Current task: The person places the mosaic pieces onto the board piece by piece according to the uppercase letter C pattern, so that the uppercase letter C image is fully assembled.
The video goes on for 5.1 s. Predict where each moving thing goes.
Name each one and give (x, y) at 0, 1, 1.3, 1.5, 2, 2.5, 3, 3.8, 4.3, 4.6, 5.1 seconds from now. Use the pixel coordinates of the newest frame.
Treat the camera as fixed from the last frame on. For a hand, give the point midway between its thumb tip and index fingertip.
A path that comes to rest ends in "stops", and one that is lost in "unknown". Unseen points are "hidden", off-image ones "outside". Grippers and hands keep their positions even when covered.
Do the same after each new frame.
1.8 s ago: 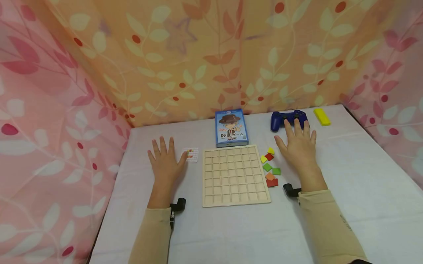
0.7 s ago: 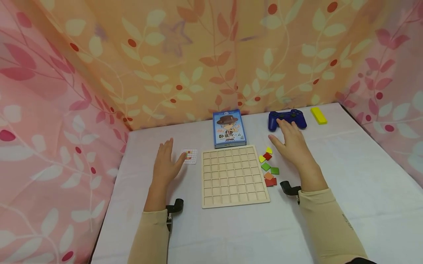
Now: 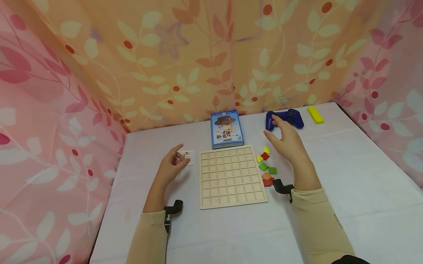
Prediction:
yellow mosaic piece: (266, 150) (266, 150) (266, 150) (266, 149) (267, 149) (269, 146) (262, 138) (242, 141) (234, 151) (234, 153) (234, 157)
left hand: (185, 152) (199, 166) stops
right hand: (268, 123) (266, 146) (267, 150) (267, 149) (266, 149) (267, 147) (260, 140) (239, 142) (231, 152) (231, 155) (231, 158)

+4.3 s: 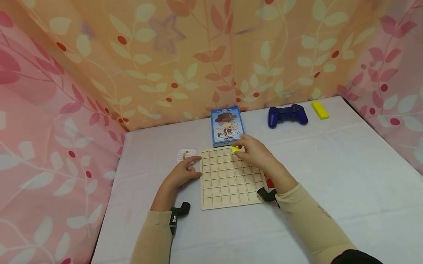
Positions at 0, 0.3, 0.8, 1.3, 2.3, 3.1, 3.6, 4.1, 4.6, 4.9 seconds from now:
right hand: (233, 151) (233, 154) (233, 157) (234, 158) (235, 151) (256, 132) (268, 134) (269, 145) (269, 155) (268, 155)

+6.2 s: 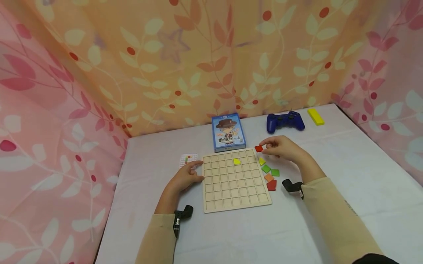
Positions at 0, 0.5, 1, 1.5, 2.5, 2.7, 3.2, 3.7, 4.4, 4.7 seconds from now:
red square mosaic piece: (258, 149) (243, 149) (229, 154) (229, 160) stops
right hand: (261, 150) (245, 150) (231, 154) (229, 160) (230, 163) (230, 163) (232, 155) (247, 148) (262, 153) (262, 157)

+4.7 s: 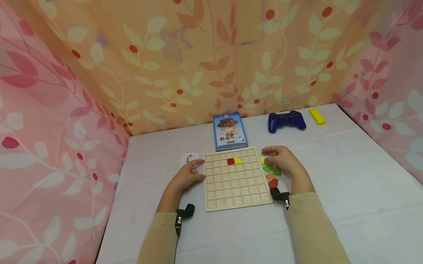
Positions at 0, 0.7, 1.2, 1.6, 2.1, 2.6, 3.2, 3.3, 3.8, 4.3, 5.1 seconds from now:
yellow mosaic piece: (263, 161) (264, 157) (264, 155) (263, 155) (263, 154) (262, 147) (254, 142) (252, 141) (240, 142) (226, 149) (222, 161)
right hand: (263, 156) (263, 157) (266, 155) (263, 155) (265, 154) (262, 148) (256, 142) (254, 141) (242, 142) (227, 150) (222, 161)

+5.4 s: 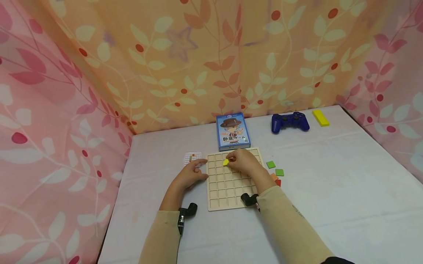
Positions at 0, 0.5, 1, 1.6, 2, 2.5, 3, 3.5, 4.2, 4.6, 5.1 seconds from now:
right hand: (226, 162) (226, 162) (226, 161) (225, 154) (230, 148) (242, 143) (256, 144) (268, 150) (273, 163) stops

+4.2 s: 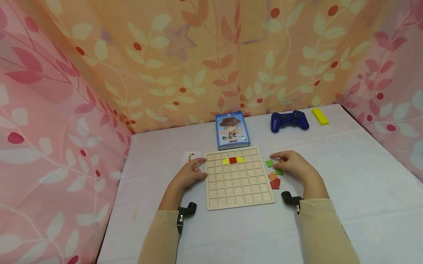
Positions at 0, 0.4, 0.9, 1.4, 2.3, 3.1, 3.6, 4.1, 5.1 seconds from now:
green square mosaic piece: (270, 163) (270, 162) (272, 160) (270, 154) (258, 142) (234, 144) (227, 153) (226, 163) (226, 168)
right hand: (272, 162) (272, 163) (274, 161) (272, 155) (260, 143) (235, 144) (228, 154) (226, 163) (227, 169)

